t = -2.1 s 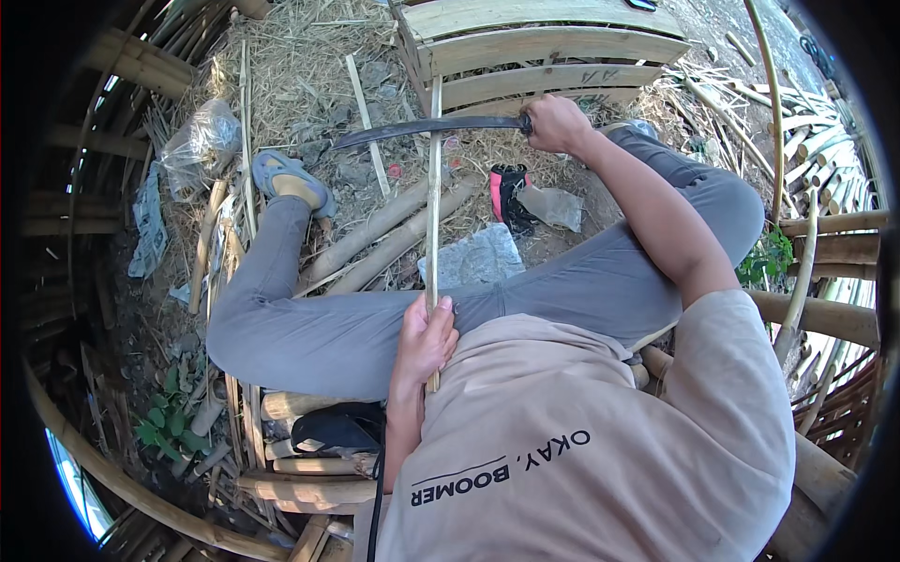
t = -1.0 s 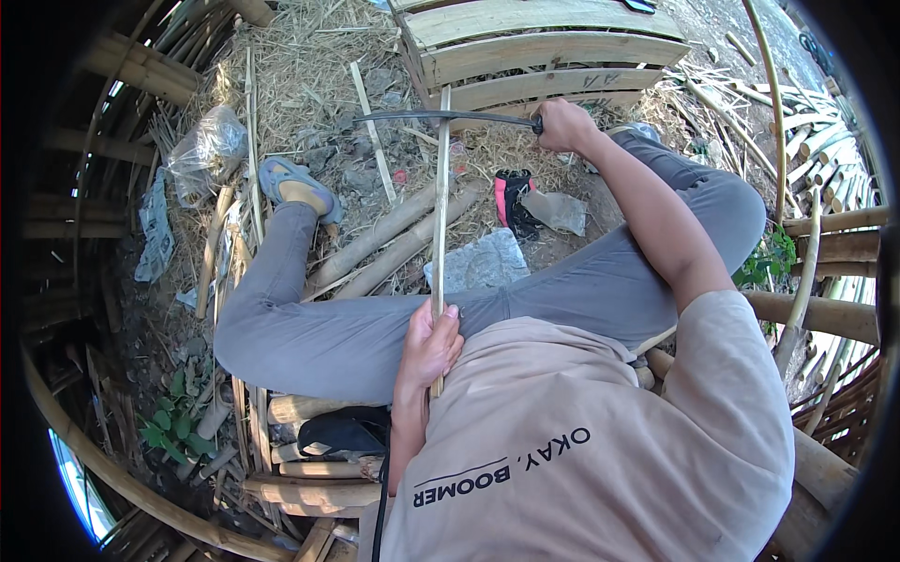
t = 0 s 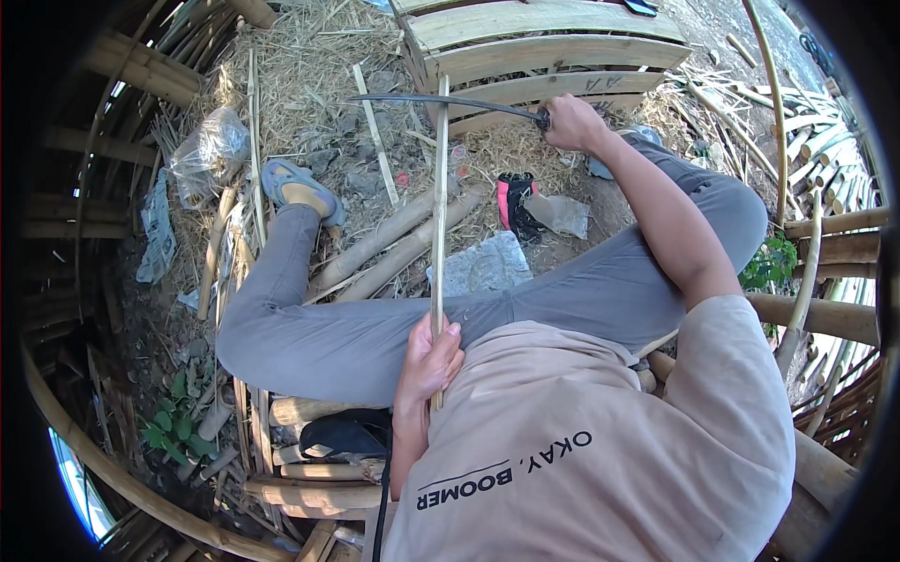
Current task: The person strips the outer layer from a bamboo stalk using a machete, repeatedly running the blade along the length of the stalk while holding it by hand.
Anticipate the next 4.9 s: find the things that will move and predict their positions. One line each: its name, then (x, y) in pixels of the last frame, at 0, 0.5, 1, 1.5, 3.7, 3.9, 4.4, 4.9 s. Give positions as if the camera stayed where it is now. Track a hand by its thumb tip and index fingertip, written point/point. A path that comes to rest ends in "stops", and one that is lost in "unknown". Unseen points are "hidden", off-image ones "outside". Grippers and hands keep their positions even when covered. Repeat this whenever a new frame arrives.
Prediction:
machete with dark curved blade: (475, 103) (458, 158) (456, 155) (454, 155) (458, 148) (446, 158) (481, 124) (474, 113)
left hand: (456, 324)/(447, 334) (460, 315)/(453, 326) (457, 289)/(456, 303) (450, 292)/(451, 307) (464, 288)/(460, 300) (466, 289)/(461, 301) (458, 291)/(455, 301) (457, 293)/(455, 304)
right hand: (551, 128)/(553, 120) (537, 152)/(536, 144) (537, 165)/(536, 157) (533, 167)/(533, 159) (539, 155)/(538, 145) (528, 163)/(527, 153) (552, 143)/(555, 133) (547, 135)/(549, 127)

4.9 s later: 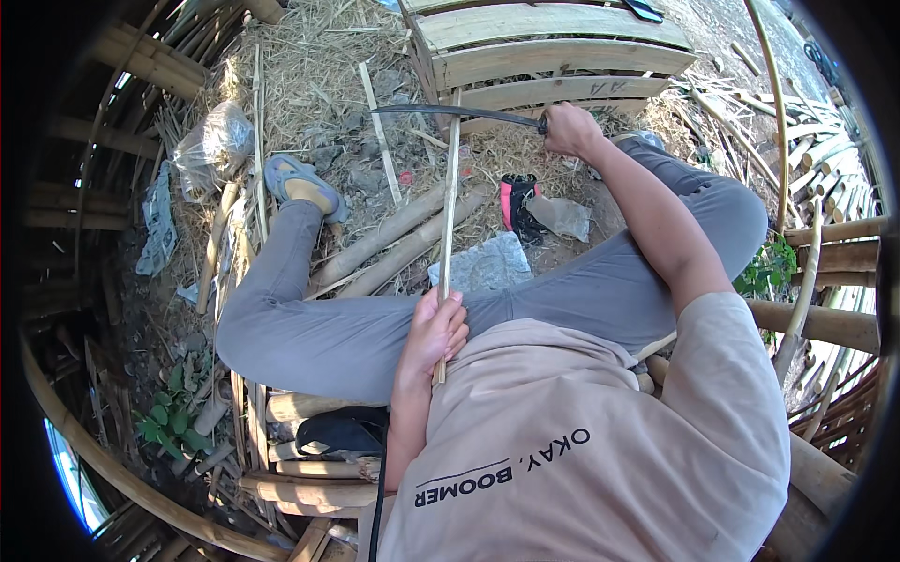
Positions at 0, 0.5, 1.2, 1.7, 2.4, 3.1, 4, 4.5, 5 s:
machete with dark curved blade: (480, 112) (477, 123) (471, 129) (461, 135) (472, 93) (469, 91) (470, 77) (449, 108) (483, 53)
long split bamboo strip: (447, 233) (450, 233) (448, 233) (446, 239) (432, 240) (429, 237) (436, 236) (434, 235) (422, 224)
left hand: (459, 291)/(456, 302) (460, 291)/(456, 301) (456, 293)/(453, 302) (456, 307)/(449, 319) (453, 345)/(435, 348) (455, 350)/(437, 350) (452, 347)/(438, 350) (453, 353)/(438, 355) (452, 356)/(435, 358)
right hand: (552, 137)/(553, 129) (552, 140)/(554, 131) (545, 138)/(546, 130) (543, 139)/(546, 130) (551, 112)/(549, 99) (553, 107)/(551, 95) (554, 104)/(552, 93) (547, 106)/(545, 93) (561, 99)/(565, 89)

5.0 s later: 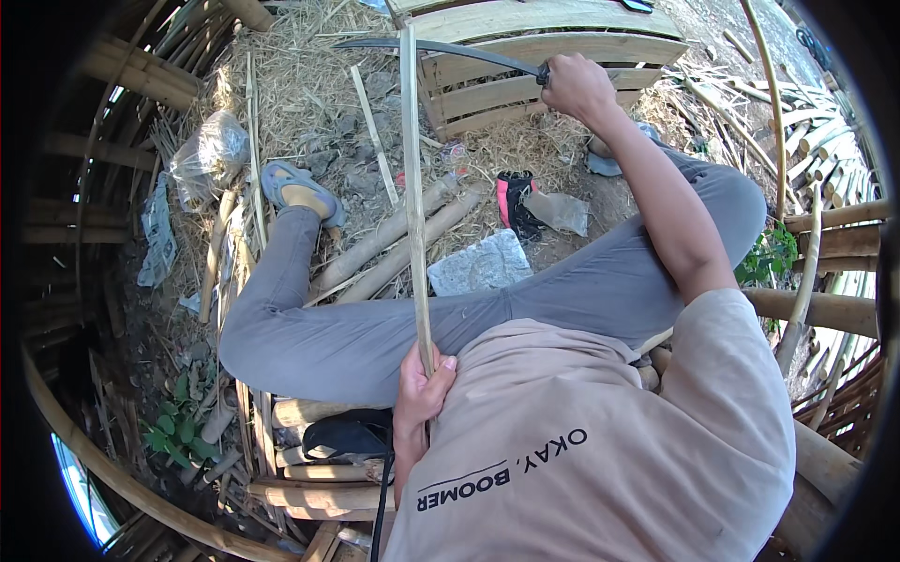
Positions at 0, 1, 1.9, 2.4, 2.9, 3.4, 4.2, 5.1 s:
machete with dark curved blade: (470, 52) (495, 23) (457, 129) (450, 134) (448, 129) (437, 140) (445, 132) (432, 149)
long split bamboo strip: (416, 228) (420, 235) (434, 201) (434, 203) (433, 204) (441, 205) stops
left hand: (452, 358)/(435, 361) (432, 322)/(438, 334) (442, 286)/(449, 296) (437, 278)/(443, 300) (442, 280)/(447, 295) (446, 281)/(450, 298) (444, 279)/(451, 296) (451, 283)/(455, 296)
right hand: (551, 94)/(554, 85) (575, 77)/(577, 75) (551, 145)/(552, 137) (540, 150)/(542, 141) (539, 143)/(542, 129) (532, 145)/(536, 134) (537, 141)/(535, 131) (529, 147)/(526, 137)

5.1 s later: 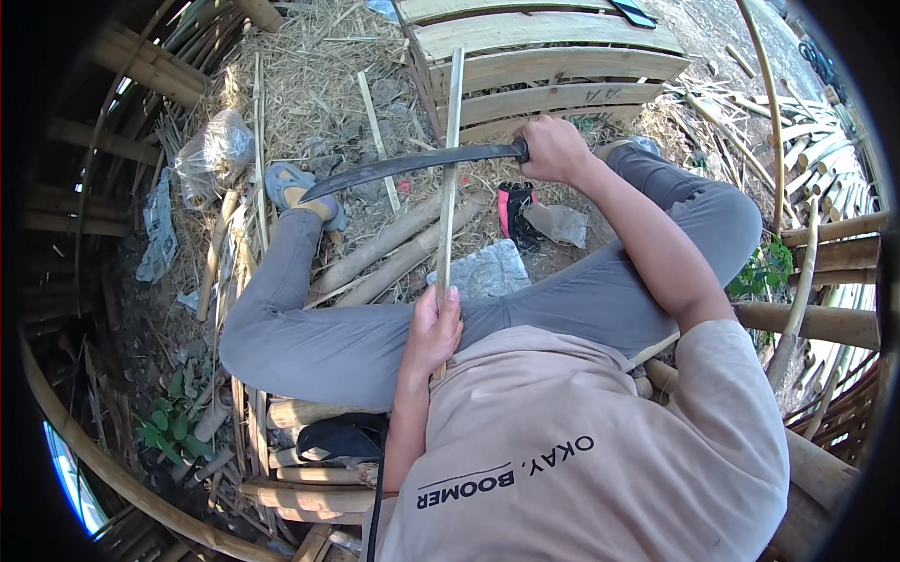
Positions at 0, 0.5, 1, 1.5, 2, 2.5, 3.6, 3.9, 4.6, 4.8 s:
machete with dark curved blade: (440, 156) (459, 143) (446, 171) (451, 141) (472, 108) (468, 104) (472, 93) (458, 130) (477, 83) (496, 62)
left hand: (454, 288)/(457, 301) (456, 289)/(458, 299) (458, 288)/(458, 302) (455, 290)/(456, 305) (456, 293)/(456, 307) (461, 299)/(456, 309) (470, 323)/(460, 327) (467, 321)/(455, 325) (464, 331)/(448, 337) (466, 329)/(450, 336)
right hand: (535, 159)/(533, 148) (540, 151)/(536, 138) (535, 157)/(533, 143) (538, 147)/(537, 132) (549, 133)/(551, 123) (549, 129)/(550, 120) (561, 114)/(561, 101) (553, 125)/(554, 114) (575, 108)/(576, 99) (578, 106)/(579, 98)

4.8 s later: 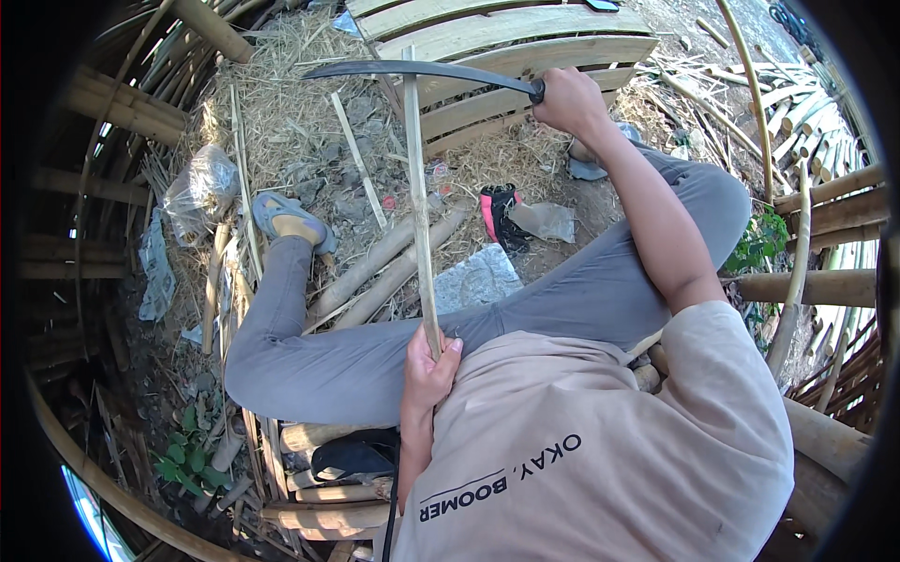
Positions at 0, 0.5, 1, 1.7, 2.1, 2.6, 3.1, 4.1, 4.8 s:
machete with dark curved blade: (456, 70) (427, 157) (415, 171) (455, 95) (417, 182) (426, 162) (423, 168) (448, 106) (405, 67)
long split bamboo strip: (420, 223) (406, 232) (404, 231) (424, 224) (406, 230) (417, 231) (411, 226) (429, 222) (388, 159)
left hand: (457, 340)/(443, 348) (450, 330)/(432, 335) (450, 327)/(433, 331) (457, 335)/(445, 340) (452, 332)/(436, 336) (455, 335)/(442, 339) (454, 336)/(437, 339) (461, 337)/(443, 338) (446, 282)/(423, 287)
right hand: (543, 103)/(544, 94) (523, 143)/(518, 129) (510, 166)/(506, 154) (537, 121)/(540, 112) (508, 164)/(502, 150) (513, 151)/(510, 138) (516, 154)/(511, 141) (535, 130)/(535, 123) (507, 49)/(497, 39)

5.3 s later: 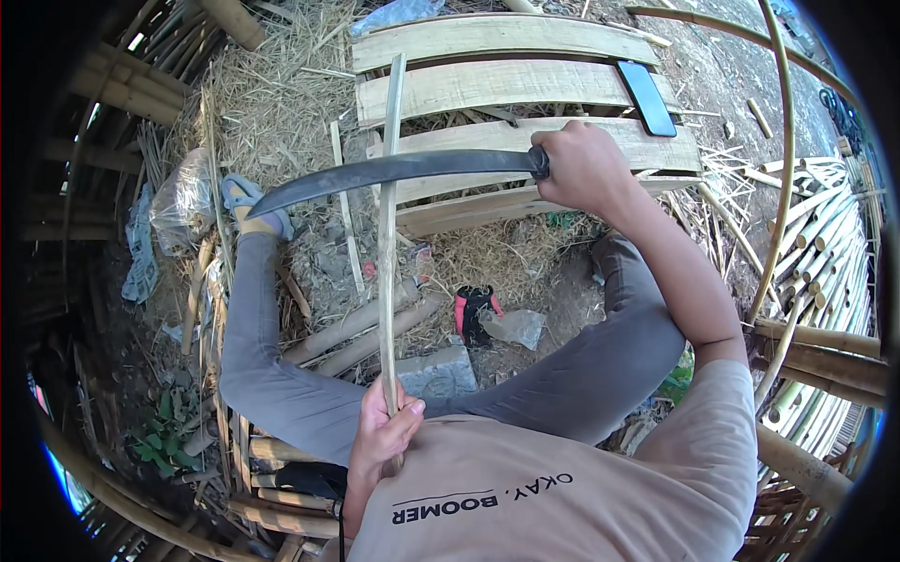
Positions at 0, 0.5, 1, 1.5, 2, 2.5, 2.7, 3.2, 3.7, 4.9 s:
machete with dark curved blade: (442, 162) (447, 227) (487, 211) (462, 240) (473, 159) (484, 156) stops
long split bamboo strip: (387, 260) (397, 288) (430, 351) (421, 349) (402, 347) (403, 356) (397, 348) (400, 344) (405, 339) (416, 344)
black smartphone: (647, 98) (647, 98) (647, 98) (647, 98) (647, 98) (647, 98) (640, 78) (653, 81) (671, 93) (682, 143)
left hand: (419, 404)/(396, 405) (425, 425)/(403, 426) (443, 456)/(425, 456) (440, 418)/(429, 418) (433, 400)/(424, 403) (438, 421)/(426, 426) (441, 427)/(429, 434) (440, 424)/(428, 429) (441, 420)/(429, 425) (446, 421)/(435, 425)
right hand: (554, 169)/(546, 151) (559, 220)/(555, 202) (586, 239)/(589, 223) (532, 279)/(550, 261) (505, 212)/(530, 203) (534, 113)/(574, 99) (627, 84)/(669, 85) (633, 104)/(672, 107) (638, 105)/(696, 97) (607, 112)/(637, 94)

